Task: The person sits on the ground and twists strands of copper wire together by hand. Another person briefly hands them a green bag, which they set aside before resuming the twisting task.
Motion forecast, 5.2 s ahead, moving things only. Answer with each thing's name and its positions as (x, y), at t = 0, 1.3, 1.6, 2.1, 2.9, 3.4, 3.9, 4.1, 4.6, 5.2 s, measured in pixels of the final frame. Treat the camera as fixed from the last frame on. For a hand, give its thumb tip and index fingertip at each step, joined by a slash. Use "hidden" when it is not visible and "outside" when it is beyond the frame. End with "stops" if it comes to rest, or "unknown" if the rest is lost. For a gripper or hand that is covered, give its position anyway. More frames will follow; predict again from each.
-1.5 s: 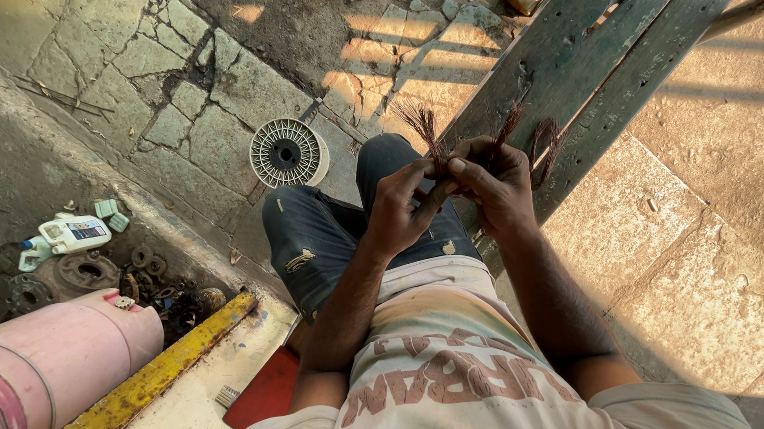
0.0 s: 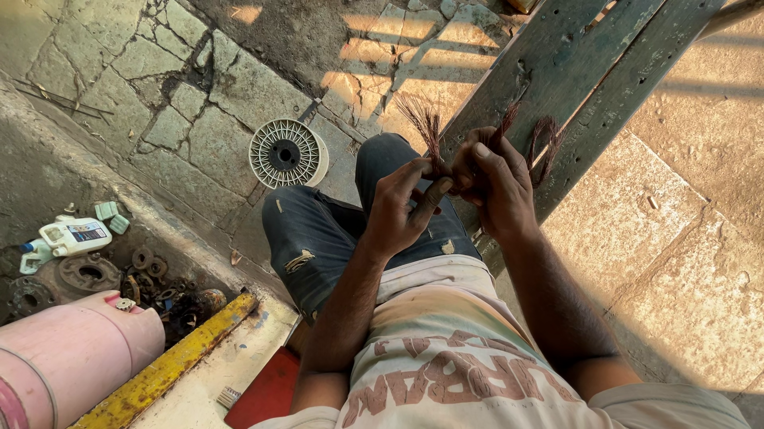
right hand: (483, 148)/(465, 146) (487, 151)/(481, 148) (457, 167)/(453, 158) (461, 160)/(455, 157) (462, 162)/(447, 153) (469, 156)/(457, 156) (471, 150)/(453, 148) (481, 147)/(465, 151) (453, 162)/(448, 155) (457, 160)/(450, 152)

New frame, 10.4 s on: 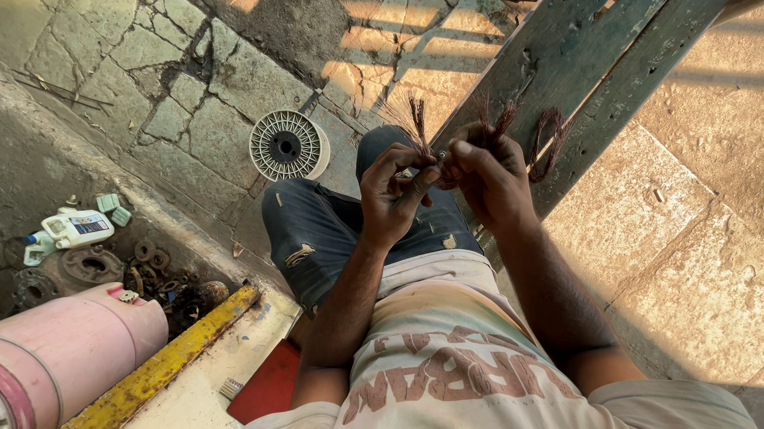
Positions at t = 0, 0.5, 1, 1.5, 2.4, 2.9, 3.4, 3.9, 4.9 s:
right hand: (464, 146)/(455, 145) (455, 156)/(443, 150) (460, 153)/(450, 151) (445, 162)/(437, 154) (457, 156)/(442, 151) (456, 158)/(442, 154) (450, 161)/(444, 152) (451, 157)/(445, 151) (457, 147)/(450, 152)

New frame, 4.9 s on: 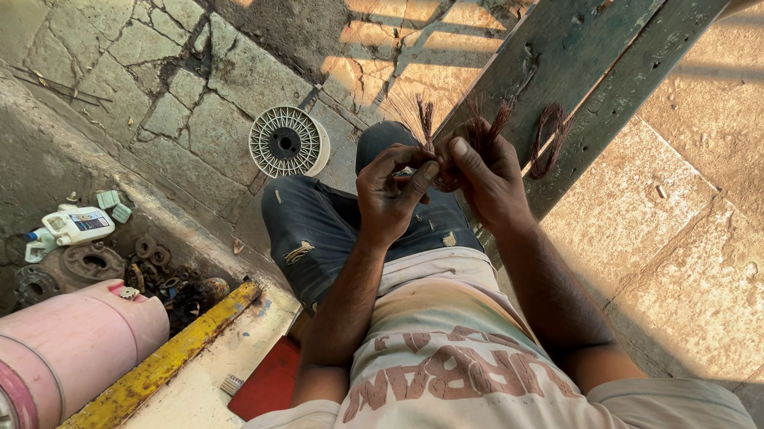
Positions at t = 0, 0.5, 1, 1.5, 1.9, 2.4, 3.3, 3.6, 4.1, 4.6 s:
right hand: (459, 143)/(452, 148) (467, 143)/(451, 144) (453, 154)/(447, 151) (456, 152)/(449, 143) (459, 151)/(447, 145) (449, 156)/(443, 151) (448, 159)/(440, 150) (449, 158)/(444, 151) (469, 146)/(454, 153) (448, 161)/(442, 148)

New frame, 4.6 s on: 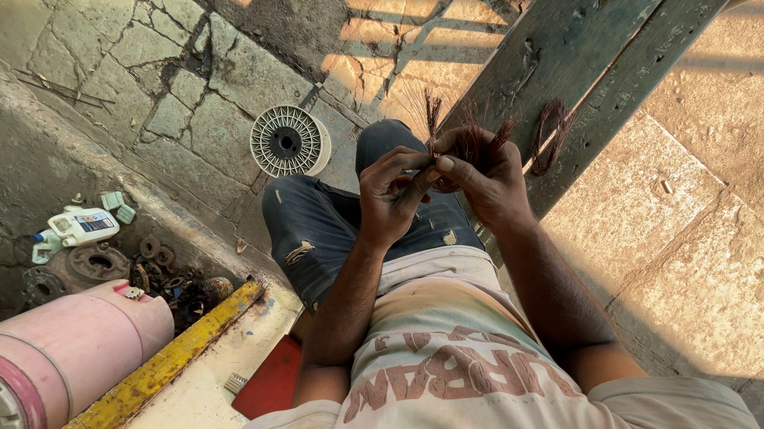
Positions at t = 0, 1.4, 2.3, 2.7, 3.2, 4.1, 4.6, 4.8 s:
frayed copper wire bundle: (449, 176) (450, 177) (449, 177) (451, 177) (452, 178) (451, 179) (450, 173) (455, 150)
right hand: (448, 159)/(442, 145) (447, 157)/(441, 146) (470, 151)/(465, 146) (452, 157)/(443, 146) (455, 152)/(448, 149) (467, 145)/(453, 142) (454, 156)/(446, 150) (457, 149)/(448, 138)

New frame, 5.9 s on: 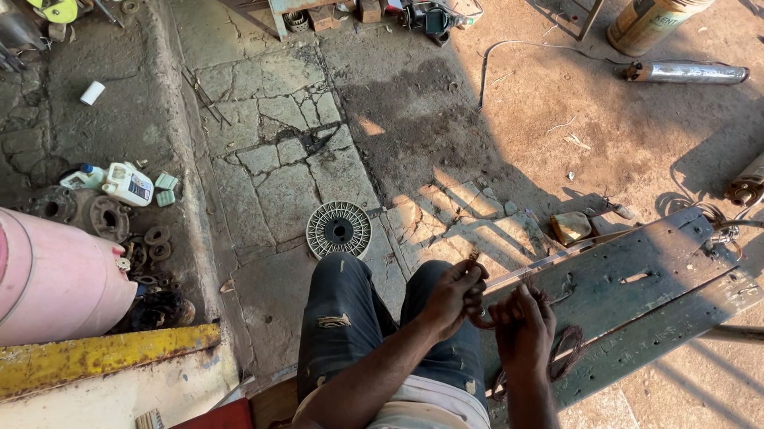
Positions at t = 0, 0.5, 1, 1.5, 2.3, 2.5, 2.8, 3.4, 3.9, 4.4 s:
frayed copper wire bundle: (483, 319) (505, 309) (503, 303) (504, 310) (642, 369) (595, 363) (556, 335) (583, 295) stops
looped copper wire hank: (566, 350) (566, 350) (566, 350) (566, 350) (566, 350) (566, 350) (566, 350) (566, 350) (607, 337) (563, 310)
left hand: (476, 269)/(485, 278) (507, 299)/(512, 299) (504, 291)/(511, 287) (501, 288)/(512, 289) (516, 283)/(520, 295) (519, 284)/(522, 293) (507, 291)/(510, 297) (507, 295)/(511, 301) (508, 296)/(510, 303) (534, 310)/(537, 315)
right hand: (525, 292)/(523, 303) (545, 282)/(528, 298) (539, 276)/(512, 273) (554, 277)/(526, 259) (700, 368)/(677, 357) (628, 354)/(622, 356) (573, 330)/(570, 325) (586, 341)/(604, 346) (582, 350)/(582, 351) (562, 331)/(544, 324)

